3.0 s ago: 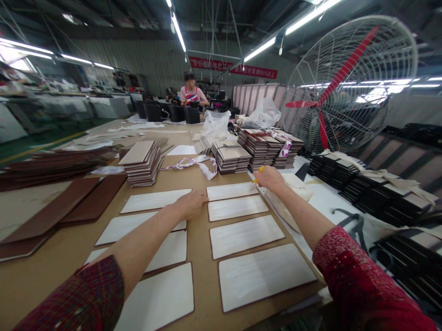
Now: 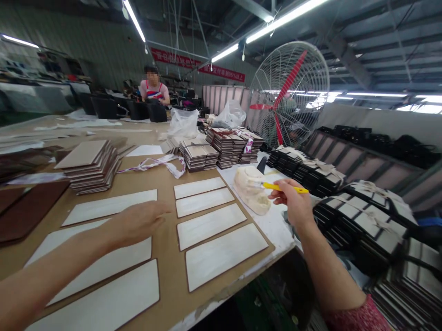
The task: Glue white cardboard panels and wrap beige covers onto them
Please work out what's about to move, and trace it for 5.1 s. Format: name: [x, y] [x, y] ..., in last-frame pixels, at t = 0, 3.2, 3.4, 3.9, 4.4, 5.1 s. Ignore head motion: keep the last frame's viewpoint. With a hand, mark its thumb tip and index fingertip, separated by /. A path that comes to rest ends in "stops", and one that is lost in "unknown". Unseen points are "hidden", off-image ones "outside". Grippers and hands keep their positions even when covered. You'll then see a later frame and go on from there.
beige cover sheet: hidden hidden outside [59, 300] [132, 226] [71, 319]
left hand: [160, 219]/[172, 213] outside outside/[61, 311] outside/[25, 306] outside outside
right hand: [280, 182]/[274, 184] [115, 328]/[84, 304] outside/[67, 306] [141, 277]/[115, 261] [161, 239]/[162, 218] [136, 290]/[125, 269]

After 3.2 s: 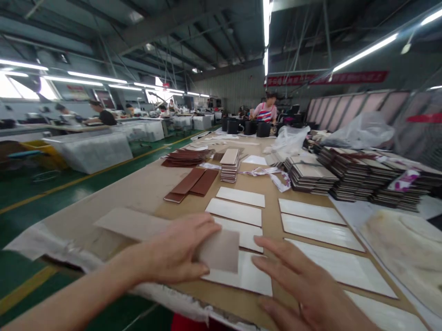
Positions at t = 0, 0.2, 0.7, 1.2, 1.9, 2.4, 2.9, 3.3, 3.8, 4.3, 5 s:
beige cover sheet: [176, 237] [208, 259] [240, 247] [263, 221] [229, 261] [227, 260] [228, 262] [227, 262] [223, 262] stops
left hand: [206, 266]/[222, 232] [225, 285]/[243, 255] [228, 277]/[240, 241] [187, 253]/[191, 238] [183, 263]/[190, 240] [187, 265]/[192, 241] [187, 265]/[193, 242] [189, 264]/[195, 243] [190, 269]/[196, 253] [191, 269]/[196, 254] [194, 280]/[195, 255]
right hand: [275, 298]/[260, 263] [248, 290]/[240, 253] [277, 271]/[263, 243] [290, 248]/[286, 228] [262, 276]/[252, 252] [258, 276]/[251, 253] [260, 280]/[251, 255] [259, 281]/[250, 257] [261, 284]/[249, 259] [261, 286]/[249, 261] [259, 290]/[251, 263]

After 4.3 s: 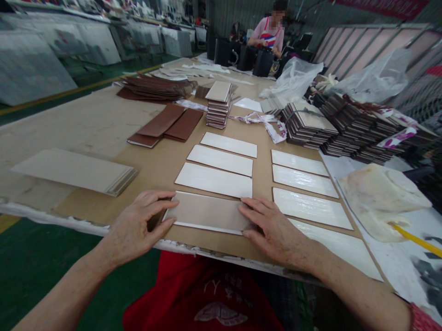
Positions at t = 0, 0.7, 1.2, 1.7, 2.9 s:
left hand: [173, 219]/[178, 205] [177, 228]/[176, 205] [179, 227]/[177, 205] [180, 227]/[177, 206] [181, 234]/[188, 210]
right hand: [248, 231]/[238, 210] [247, 234]/[240, 212] [247, 236]/[239, 213] [247, 237]/[238, 214] [234, 251]/[234, 219]

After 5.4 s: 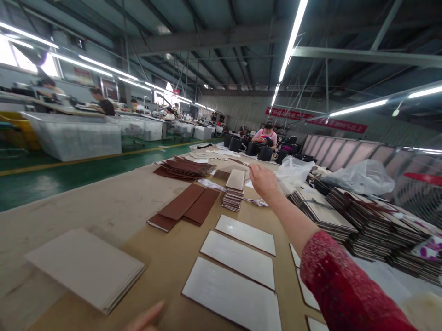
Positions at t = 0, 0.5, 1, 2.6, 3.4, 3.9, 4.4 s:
beige cover sheet: [84, 267] [84, 267] [84, 267] [91, 263] outside [272, 318] outside
right hand: [251, 172]/[251, 169] [233, 189]/[235, 183] [279, 283]/[274, 255] unknown

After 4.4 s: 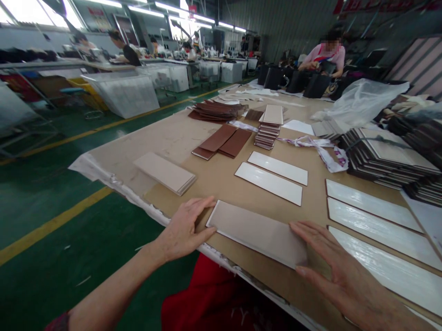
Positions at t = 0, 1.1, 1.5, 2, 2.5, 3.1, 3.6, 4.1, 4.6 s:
white cardboard panel: [253, 235] [253, 235] [253, 235] [253, 235] [253, 235] [253, 235] [250, 263] [288, 208] [275, 110]
beige cover sheet: [256, 234] [252, 231] [251, 230] [250, 230] [252, 231] [255, 233] [249, 261] [291, 205] [278, 103]
left hand: [214, 228]/[215, 200] [215, 227]/[219, 214] [216, 228]/[218, 215] [216, 229]/[218, 216] [223, 238]/[230, 226] [224, 253]/[227, 222] [207, 252]/[222, 222] [205, 222]/[203, 190] [248, 107]/[249, 109]
right hand: [301, 263]/[293, 227] [296, 264]/[284, 231] [298, 267]/[283, 232] [296, 267]/[282, 234] [285, 269]/[278, 235] [303, 282]/[298, 243] outside/[274, 274] [369, 235]/[345, 216] [287, 103]/[287, 106]

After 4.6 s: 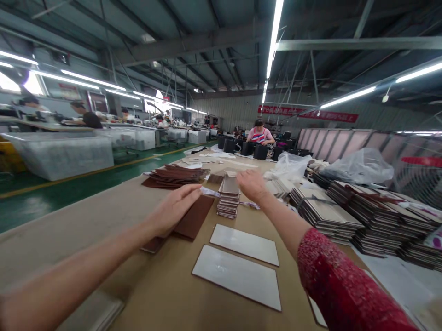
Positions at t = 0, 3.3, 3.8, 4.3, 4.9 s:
beige cover sheet: [93, 311] [53, 314] outside outside outside
left hand: [201, 191]/[203, 188] outside/[94, 292] outside/[162, 329] outside outside

